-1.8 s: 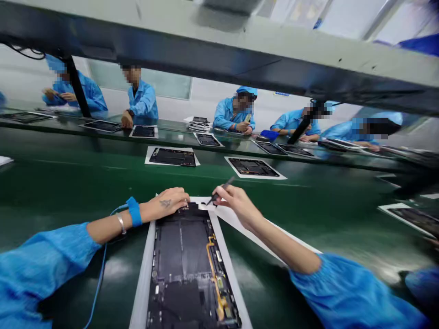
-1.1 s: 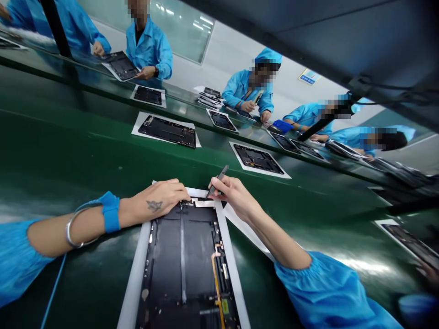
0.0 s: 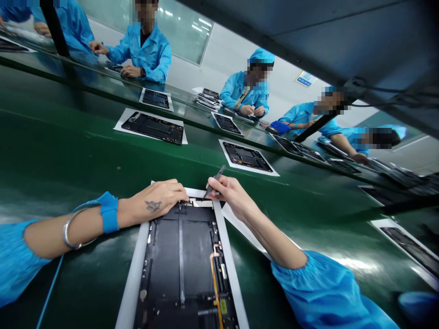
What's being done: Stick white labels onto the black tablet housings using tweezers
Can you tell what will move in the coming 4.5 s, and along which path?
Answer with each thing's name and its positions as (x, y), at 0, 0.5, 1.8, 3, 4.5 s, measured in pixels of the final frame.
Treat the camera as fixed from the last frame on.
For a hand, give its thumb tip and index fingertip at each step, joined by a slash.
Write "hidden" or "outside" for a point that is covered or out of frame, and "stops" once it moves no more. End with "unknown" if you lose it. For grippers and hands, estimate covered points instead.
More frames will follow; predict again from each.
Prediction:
black tweezers: (215, 182) (215, 182) (215, 183) (213, 199) (229, 196)
right hand: (207, 177)/(212, 190) (208, 176)/(214, 190) (206, 178)/(212, 191) (203, 198)/(199, 200) (226, 191)/(222, 199)

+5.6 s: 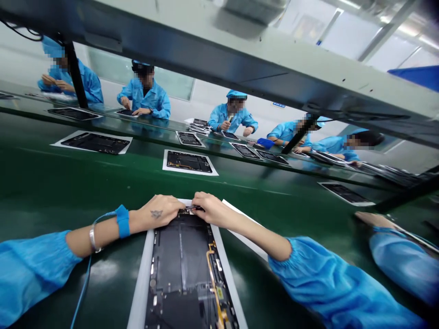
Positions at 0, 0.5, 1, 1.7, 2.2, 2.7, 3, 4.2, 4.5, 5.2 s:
black tweezers: (197, 207) (204, 207) (217, 216) (209, 206) hidden hidden hidden (364, 264) (368, 290) (363, 292)
black tablet housing on white sheet: (186, 270) (186, 270) (186, 270) (180, 259) (198, 167) (218, 165) (178, 158) stops
black tablet housing on white sheet: (189, 163) (189, 163) (189, 163) (189, 163) (189, 163) (189, 163) (170, 154) hidden (170, 226) (170, 226)
left hand: (176, 209)/(183, 212) (178, 212)/(184, 214) (178, 211)/(185, 214) (176, 203)/(178, 201) (180, 135)/(175, 139) (197, 148)/(193, 146) (147, 144)/(141, 141) unknown
right hand: (194, 210)/(195, 214) (206, 211)/(205, 216) (210, 216)/(204, 219) (205, 203)/(200, 205) (163, 303)/(163, 294) (161, 277)/(172, 269) (166, 268)/(174, 271) (370, 257)/(327, 250) (362, 281)/(339, 279) (349, 280)/(337, 293)

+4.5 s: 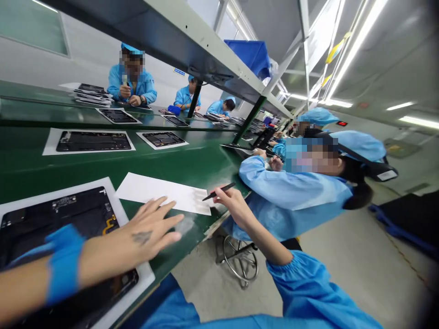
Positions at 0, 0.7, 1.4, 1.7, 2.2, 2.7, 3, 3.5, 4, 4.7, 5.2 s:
black tweezers: (219, 192) (217, 195) (219, 186) (220, 177) (98, 176) (100, 179) (99, 179) (98, 179) (99, 179) (95, 191) (92, 196)
black tablet housing on white sheet: (58, 242) (58, 242) (58, 242) (84, 279) (80, 273) stops
small white label: hidden hidden (200, 195) (201, 185) (105, 201) (111, 205) (110, 205) (111, 205) (110, 205) (105, 207) (101, 208)
right hand: (215, 189)/(210, 194) (211, 192)/(210, 203) (218, 182)/(214, 190) (214, 172)/(210, 179) (81, 173)/(99, 185) (84, 176)/(106, 188) (82, 177)/(107, 189) (83, 177)/(106, 189) (82, 178)/(105, 188) (81, 195)/(86, 203) (80, 199)/(83, 206)

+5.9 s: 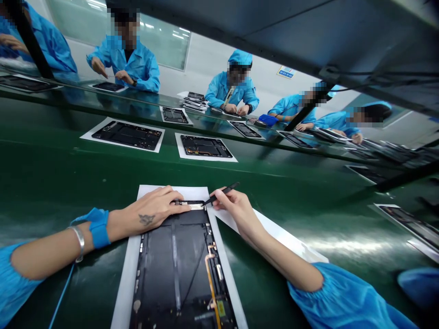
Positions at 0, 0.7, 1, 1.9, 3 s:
black tweezers: (220, 194) (220, 193) (231, 181) (194, 204) (203, 209)
left hand: (171, 205)/(192, 210) (169, 205)/(190, 208) (175, 201)/(201, 206) (170, 206)/(184, 208) (173, 202)/(183, 209)
right hand: (214, 189)/(211, 197) (213, 190)/(210, 199) (221, 181)/(214, 185) (200, 205)/(198, 210) (205, 207)/(190, 210)

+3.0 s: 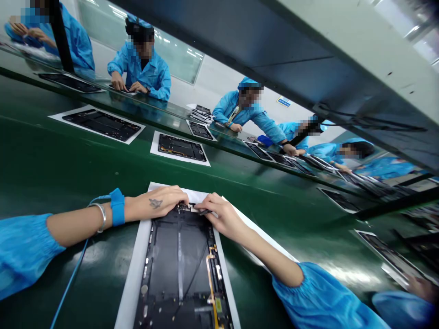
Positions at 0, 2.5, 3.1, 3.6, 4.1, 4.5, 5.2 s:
black tweezers: (206, 212) (260, 224) (341, 241) (355, 289) (345, 286) (347, 288) (367, 263)
black tablet housing on white sheet: (182, 148) (160, 133) (172, 178) (189, 244) (189, 244) (189, 244) (182, 278)
left hand: (180, 201)/(188, 209) (158, 108)/(149, 119) unknown
right hand: (207, 210)/(193, 210) (251, 217)/(238, 215) (334, 232)/(309, 221) (356, 283)/(329, 280) (342, 277)/(322, 281) (341, 278)/(323, 283) (361, 254)/(330, 251)

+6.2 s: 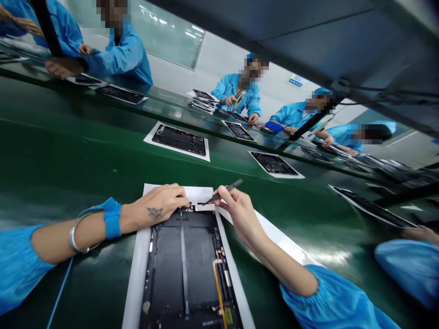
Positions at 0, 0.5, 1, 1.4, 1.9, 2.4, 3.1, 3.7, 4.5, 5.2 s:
black tweezers: (223, 192) (222, 194) (222, 194) (221, 193) (221, 193) (213, 200) (224, 198) (235, 199) (230, 200) (236, 192)
left hand: (178, 200)/(187, 210) (178, 200)/(186, 209) (180, 201)/(185, 210) (179, 202)/(185, 210) (175, 200)/(192, 208) (179, 201)/(189, 208) (177, 202)/(190, 208) (173, 203)/(195, 210) (174, 202)/(195, 209) (181, 203)/(207, 208)
right hand: (219, 186)/(217, 199) (217, 189)/(215, 202) (217, 188)/(215, 202) (215, 188)/(214, 201) (214, 189)/(212, 201) (206, 198)/(201, 203) (217, 195)/(211, 202) (229, 193)/(222, 201) (225, 194)/(218, 202) (231, 187)/(221, 191)

